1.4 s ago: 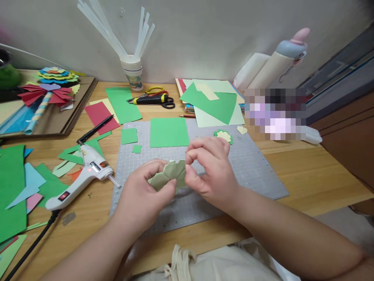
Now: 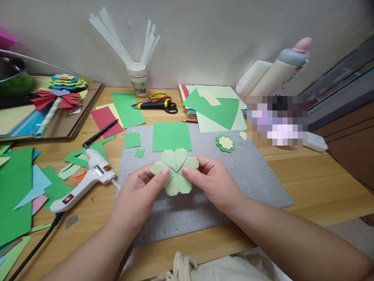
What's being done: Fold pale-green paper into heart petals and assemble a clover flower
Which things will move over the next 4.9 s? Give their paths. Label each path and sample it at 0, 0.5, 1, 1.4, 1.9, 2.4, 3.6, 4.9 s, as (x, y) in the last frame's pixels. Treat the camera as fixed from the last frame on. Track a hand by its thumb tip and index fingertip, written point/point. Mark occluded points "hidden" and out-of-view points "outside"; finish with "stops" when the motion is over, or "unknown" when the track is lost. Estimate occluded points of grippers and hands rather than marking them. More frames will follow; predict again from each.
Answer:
pale-green folded paper clover: (176, 171) (177, 171) (178, 170) (174, 177) (172, 181) (178, 175) (180, 192) (169, 171)
left hand: (175, 169)/(178, 171) (182, 185)/(183, 167) (175, 173)/(173, 161) (173, 176)/(179, 172) (169, 180)/(174, 178) (158, 165)/(160, 157) (188, 191)/(186, 194) (173, 172)/(172, 171)
right hand: (181, 171)/(183, 175) (181, 170)/(186, 177) (182, 166)/(183, 172) (178, 172)/(181, 179) (197, 154)/(185, 164) (183, 169)/(183, 174) (182, 180)/(186, 179) (202, 150)/(200, 141)

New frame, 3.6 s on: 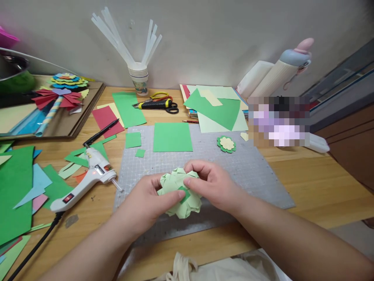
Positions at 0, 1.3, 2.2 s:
pale-green folded paper clover: (181, 193) (170, 171) (180, 191)
left hand: (189, 192)/(187, 195) (174, 172)/(173, 171) (161, 198)/(179, 186)
right hand: (183, 180)/(187, 180) (204, 150)/(201, 141) (226, 148)/(226, 141)

